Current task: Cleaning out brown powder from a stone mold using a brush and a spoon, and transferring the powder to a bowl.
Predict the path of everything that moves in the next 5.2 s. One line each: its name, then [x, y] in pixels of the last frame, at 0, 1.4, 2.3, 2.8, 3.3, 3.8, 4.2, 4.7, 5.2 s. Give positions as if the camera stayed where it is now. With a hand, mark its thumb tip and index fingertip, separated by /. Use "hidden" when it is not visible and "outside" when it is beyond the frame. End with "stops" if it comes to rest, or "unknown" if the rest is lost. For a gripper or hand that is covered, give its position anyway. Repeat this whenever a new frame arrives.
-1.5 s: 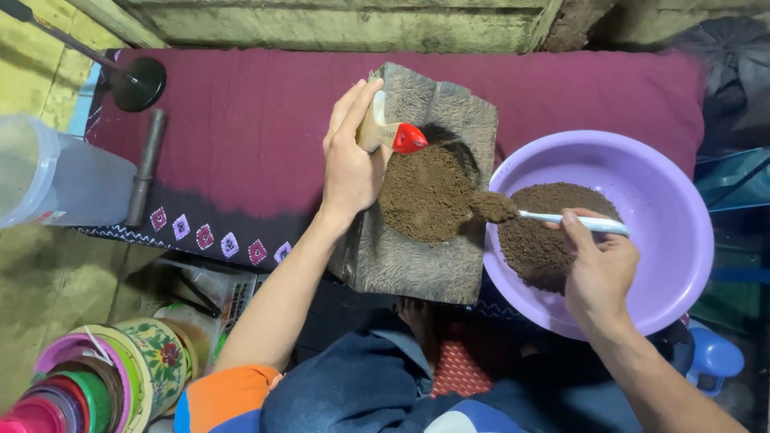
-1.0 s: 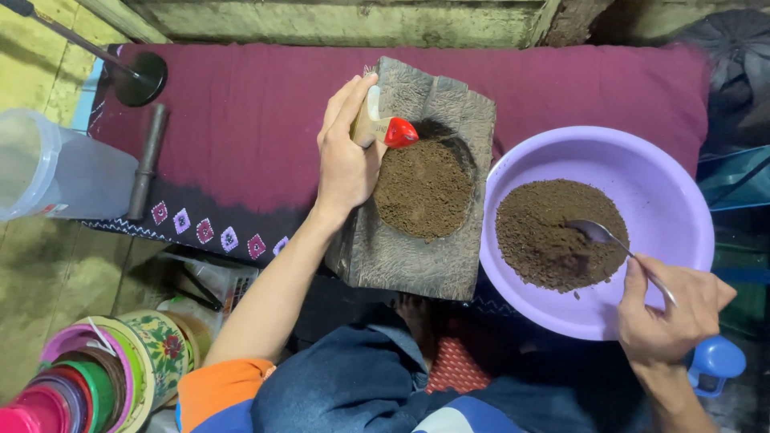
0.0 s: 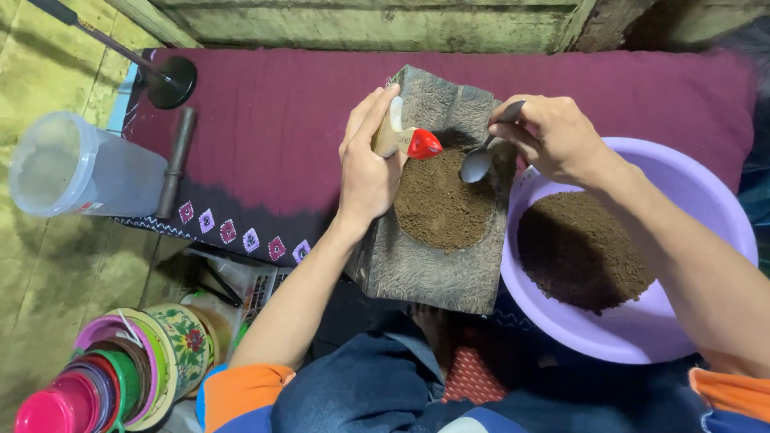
wooden paintbrush with red handle tip: [396, 135] [398, 136] [402, 147] [432, 207] [438, 236] [486, 244] [488, 219] [510, 185] [461, 138]
metal spoon: [491, 140] [496, 208] [688, 264] [609, 261] [498, 313] stops
left hand: [408, 139]/[396, 85] [414, 146]/[395, 93] [405, 150]/[404, 95] [452, 182]/[453, 146] [461, 215]/[477, 176] [454, 263]/[465, 261] [457, 237]/[463, 236] [481, 212]/[493, 215] [477, 162]/[484, 141]
right hand: [495, 130]/[498, 125] [503, 196]/[498, 195] [704, 266]/[704, 268] [618, 291]/[630, 280] [505, 339]/[507, 335] [503, 353]/[505, 346] [506, 349]/[506, 345] [507, 351]/[509, 344] [510, 348]/[514, 344]

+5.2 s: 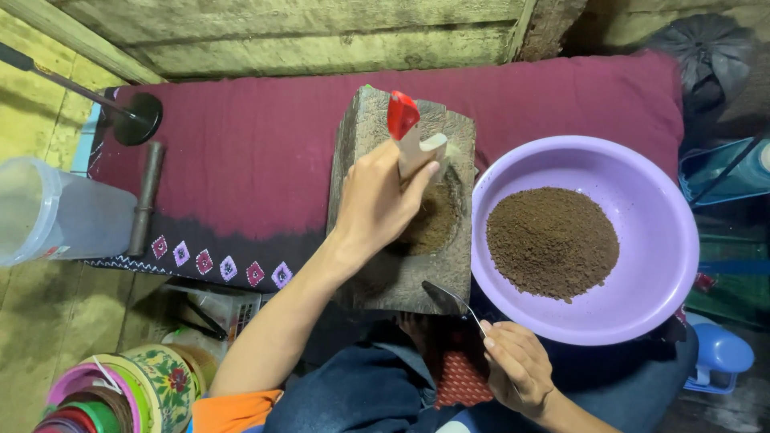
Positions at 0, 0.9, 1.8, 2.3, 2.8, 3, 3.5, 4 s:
wooden paintbrush with red handle tip: [411, 149] [324, 141] [319, 143] [325, 144] [338, 150] stops
metal spoon: [474, 318] [451, 175] [447, 241] [439, 241] [481, 230] [549, 240] [610, 265] [483, 194]
left hand: [429, 171]/[434, 150] [356, 129]/[334, 83] [351, 129]/[331, 84] [359, 133]/[341, 88] [373, 144]/[358, 95] [370, 142]/[360, 96] [373, 143]/[365, 100] [375, 144]/[367, 101]
right hand: [486, 348]/[489, 344] [467, 179]/[461, 166] [461, 248]/[453, 237] [449, 240]/[439, 234] [499, 230]/[488, 222] [569, 241]/[559, 230] [620, 282]/[621, 273] [496, 205]/[494, 193]

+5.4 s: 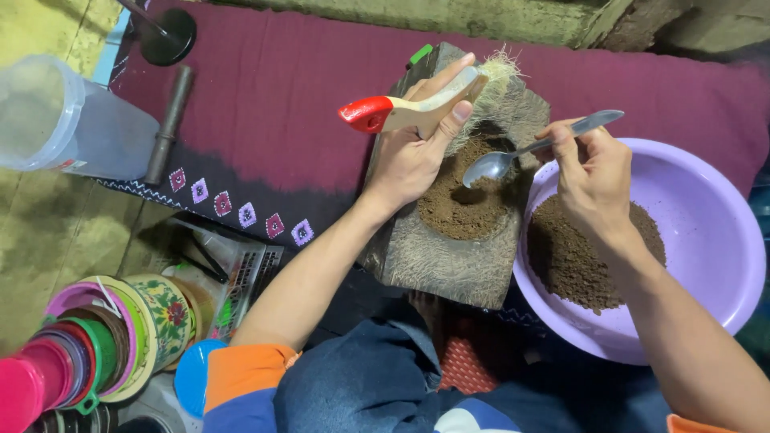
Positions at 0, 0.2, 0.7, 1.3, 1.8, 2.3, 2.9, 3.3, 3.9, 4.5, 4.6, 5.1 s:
wooden paintbrush with red handle tip: [427, 111] [425, 109] [421, 106] [417, 106] [419, 105] [422, 104] [421, 107] [420, 106] [418, 106] [422, 107] [420, 108] [403, 118]
metal spoon: [539, 144] [506, 165] [529, 148] [519, 154] [506, 170] [503, 175] [492, 186] [505, 174] [507, 174] [513, 196] [510, 205] [465, 151]
left hand: [468, 110]/[467, 61] [468, 109]/[467, 60] [466, 107]/[462, 56] [463, 106]/[458, 56] [464, 104]/[461, 56] [466, 106]/[463, 58] [463, 105]/[460, 59] [462, 108]/[459, 58] [462, 107]/[457, 61] [460, 109]/[459, 61] [462, 107]/[459, 59] [439, 110]/[429, 51]
right hand: [552, 128]/[541, 133] [517, 152]/[510, 153] [541, 138]/[529, 138] [531, 144]/[520, 145] [514, 159]/[506, 159] [514, 166]/[504, 162] [501, 176]/[494, 175] [517, 166]/[507, 163] [517, 169]/[512, 165] [527, 197]/[543, 184] [532, 206]/[532, 197] [477, 173]/[466, 143]

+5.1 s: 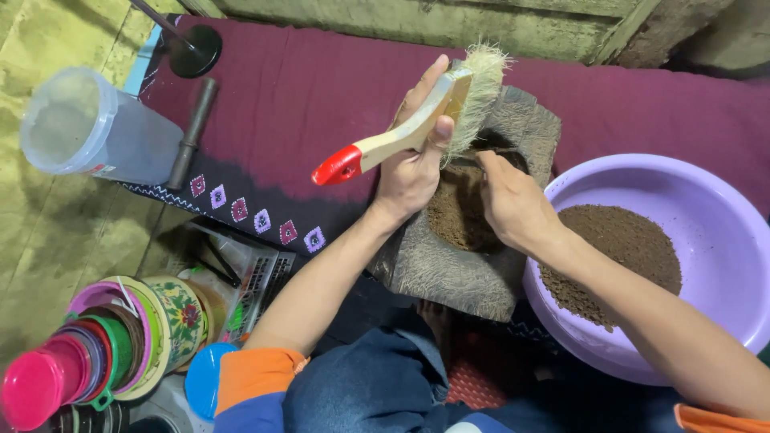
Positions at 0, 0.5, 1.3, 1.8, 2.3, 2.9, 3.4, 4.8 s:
wooden paintbrush with red handle tip: [415, 130] [439, 148] [452, 127] stops
metal spoon: [475, 162] [494, 206] [486, 205] [493, 207] [489, 207] [487, 205] [489, 187] [494, 205]
left hand: [450, 123]/[441, 67] [473, 140]/[465, 100] [444, 137]/[468, 79] [437, 140]/[464, 79] stops
right hand: [487, 184]/[476, 154] [503, 216]/[474, 196] [499, 207]/[481, 192] [502, 215]/[477, 202] [499, 210]/[472, 200] [498, 203]/[470, 200] [472, 191]/[457, 182] [496, 207]/[478, 199]

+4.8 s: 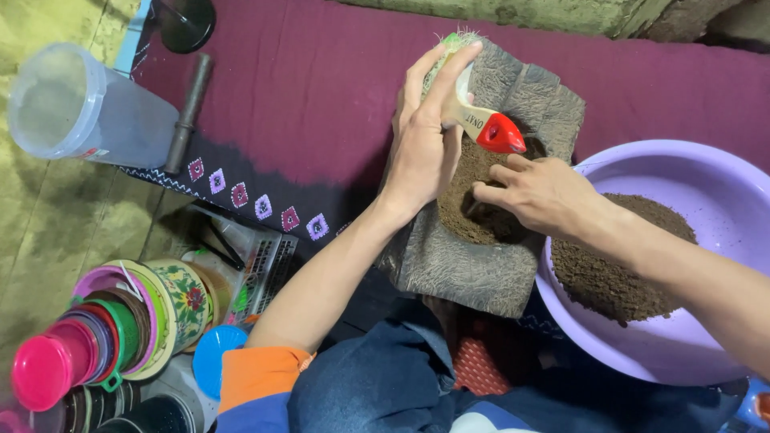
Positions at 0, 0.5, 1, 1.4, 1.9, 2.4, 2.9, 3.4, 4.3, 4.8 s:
metal spoon: [505, 192] [506, 173] [507, 187] [505, 202] [502, 199] [498, 187] [505, 167] [504, 190] [537, 187] [547, 176]
right hand: [508, 194]/[489, 185] [469, 170]/[455, 144] [502, 189]/[493, 176] [494, 206]/[472, 188] [487, 205]/[467, 184] [482, 186]/[456, 159] [488, 169]/[465, 139] [487, 197]/[472, 178] [515, 198]/[494, 194] [520, 204]/[492, 195]

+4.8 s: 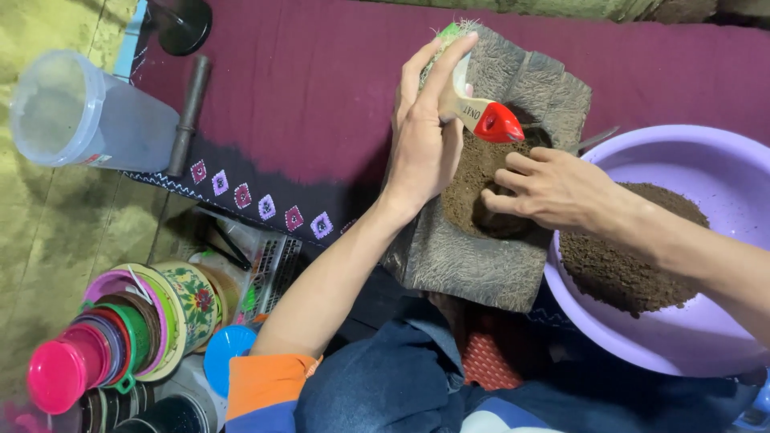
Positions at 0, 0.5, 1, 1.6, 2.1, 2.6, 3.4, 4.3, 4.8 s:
metal spoon: [549, 168] [525, 169] [525, 172] [518, 180] [517, 164] [511, 162] [530, 182] [553, 188] [546, 194]
right hand: [521, 198]/[492, 189] [502, 184]/[479, 176] [503, 180]/[493, 170] [502, 187]/[485, 182] [489, 184]/[473, 170] [481, 180]/[464, 163] [510, 192]/[499, 176] [523, 207]/[503, 197] [530, 210]/[500, 196]

